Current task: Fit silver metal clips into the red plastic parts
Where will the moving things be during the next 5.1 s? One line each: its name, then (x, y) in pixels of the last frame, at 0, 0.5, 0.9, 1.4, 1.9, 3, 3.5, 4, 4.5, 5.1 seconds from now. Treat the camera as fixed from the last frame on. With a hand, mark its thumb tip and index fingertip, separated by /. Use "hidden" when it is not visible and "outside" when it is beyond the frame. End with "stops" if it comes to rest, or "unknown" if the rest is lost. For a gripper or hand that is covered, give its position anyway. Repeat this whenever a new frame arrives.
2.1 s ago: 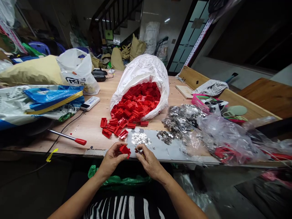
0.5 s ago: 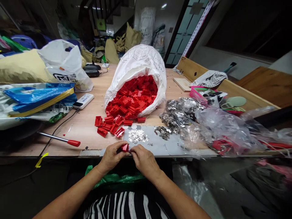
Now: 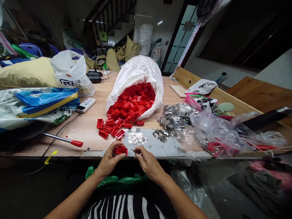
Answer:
red plastic part: (121, 150) (122, 157) (125, 160) (126, 164) hidden hidden hidden hidden hidden hidden
red plastic part: (120, 134) (120, 134) (120, 134) (120, 134) (120, 134) (129, 159) (132, 167) (126, 157) (126, 159) (126, 160)
small yellow-handled screwdriver: (136, 152) hidden hidden hidden hidden (138, 153) (138, 157) (140, 157) (136, 158) (140, 157)
left hand: (125, 153)/(124, 145) (120, 151)/(124, 151) (122, 153)/(126, 153) (124, 161)/(125, 164) (125, 168)/(127, 164) (134, 162)/(130, 157) (129, 163)/(131, 155) (128, 162)/(123, 152) (127, 164)/(128, 154) (126, 164)/(127, 154)
right hand: (137, 154)/(133, 152) (129, 160)/(124, 150) (132, 155)/(127, 157) (129, 165)/(127, 159) (151, 147)/(151, 146) (133, 153)/(133, 154) (131, 159)/(130, 159) (137, 159)/(136, 160) (133, 159)/(131, 162) (133, 158)/(136, 159)

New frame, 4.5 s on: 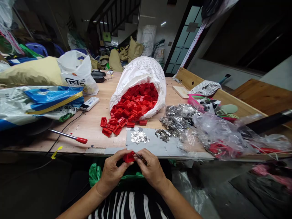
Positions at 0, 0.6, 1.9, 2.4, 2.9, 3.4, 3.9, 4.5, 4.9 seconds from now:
red plastic part: (129, 157) (129, 158) (126, 155) (127, 154) (129, 156) (129, 155) (130, 155) (129, 153) (127, 148)
small yellow-handled screwdriver: (139, 156) (143, 155) (154, 138) (153, 139) (141, 152) (143, 149) (142, 152) (139, 151) (139, 153)
left hand: (131, 161)/(131, 152) (129, 162)/(130, 152) (128, 158)/(124, 151) (129, 157)/(127, 150) (131, 160)/(131, 152) (130, 158)/(129, 150) (131, 159)/(130, 150) (133, 157)/(133, 149) (130, 152)/(133, 142)
right hand: (137, 157)/(134, 159) (136, 156)/(139, 157) (152, 139)/(152, 140) (151, 140)/(150, 140) (136, 152)/(136, 150) (139, 150)/(138, 149) (137, 153)/(138, 153) (134, 153)/(134, 151) (139, 154)/(135, 153)

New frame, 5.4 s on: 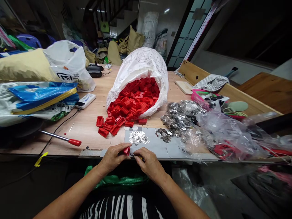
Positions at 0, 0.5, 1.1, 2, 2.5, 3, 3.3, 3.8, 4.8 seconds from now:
red plastic part: (126, 150) (126, 151) (123, 151) (126, 171) hidden hidden hidden hidden hidden
red plastic part: (115, 130) (115, 130) (115, 130) (115, 130) (115, 130) (116, 130) (117, 130) (120, 144) (124, 157)
left hand: (129, 156)/(132, 144) (129, 156)/(132, 146) (123, 149)/(123, 146) (126, 165)/(122, 171) (125, 176)/(128, 173) (117, 134)/(117, 128) (119, 134)/(119, 133) (122, 148)/(119, 142) (123, 155)/(126, 146)
right hand: (137, 156)/(133, 156) (136, 155)/(132, 156) (139, 158)/(134, 147) (137, 155)/(132, 155) (159, 135)/(160, 135) (160, 146)/(157, 145) (156, 145)/(156, 146) (156, 146)/(155, 146) (131, 156)/(130, 156)

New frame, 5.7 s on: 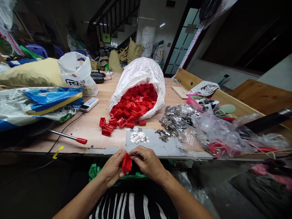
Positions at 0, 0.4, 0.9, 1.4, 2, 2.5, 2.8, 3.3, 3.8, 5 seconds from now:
red plastic part: (126, 162) (126, 163) (126, 165) (128, 159) (131, 162) (131, 158) (129, 155) (128, 156) (129, 158) (129, 147)
small yellow-handled screwdriver: hidden hidden hidden hidden (143, 157) (146, 151) (151, 138) (150, 141) (140, 152) (139, 151)
left hand: (127, 149)/(129, 156) (127, 151)/(129, 157) (127, 150)/(128, 158) (124, 149)/(128, 149) (130, 166)/(133, 158) (128, 163)/(131, 154) (129, 160)/(129, 150) (129, 161)/(128, 151) (131, 162)/(132, 154) (130, 152)/(133, 143)
right hand: (133, 157)/(128, 157) (132, 159)/(128, 159) (132, 158)/(132, 157) (134, 155)/(134, 151) (135, 163)/(135, 155) (139, 155)/(136, 149) (149, 140)/(149, 140) (145, 141)/(145, 141) (133, 152)/(134, 151) (138, 151)/(136, 151)

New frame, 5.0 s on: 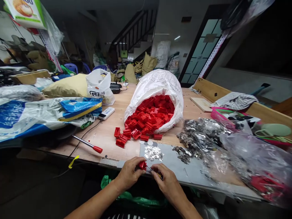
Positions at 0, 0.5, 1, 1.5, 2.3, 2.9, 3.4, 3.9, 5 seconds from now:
red plastic part: (142, 165) (142, 166) (142, 166) (143, 166) (140, 171) (140, 168) (141, 168) (141, 174) (141, 184)
small yellow-handled screwdriver: (154, 171) (151, 173) (150, 173) (151, 174) (151, 176) (147, 174) hidden hidden hidden
left hand: (144, 171)/(147, 161) (143, 171)/(147, 161) (144, 171)/(147, 161) (144, 170)/(147, 162) (142, 175)/(143, 166) (142, 173)/(146, 162) (143, 174)/(145, 164) (139, 168)/(139, 170) (140, 177)/(139, 181)
right hand: (153, 171)/(150, 171) (154, 173)/(150, 171) (153, 174)/(149, 173) (151, 175)/(146, 175) (153, 177)/(148, 175) (150, 176)/(147, 174) (149, 176)/(146, 175) (149, 182)/(145, 165) (146, 185)/(142, 181)

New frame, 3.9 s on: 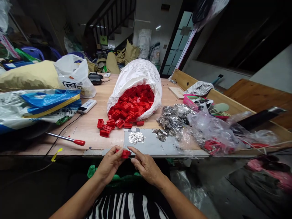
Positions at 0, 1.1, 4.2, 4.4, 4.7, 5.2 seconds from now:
red plastic part: (125, 154) (126, 162) hidden hidden hidden (117, 150)
left hand: (123, 149)/(123, 152) (125, 157)/(124, 161) unknown
right hand: (132, 159)/(128, 147) (130, 162)/(126, 160) unknown

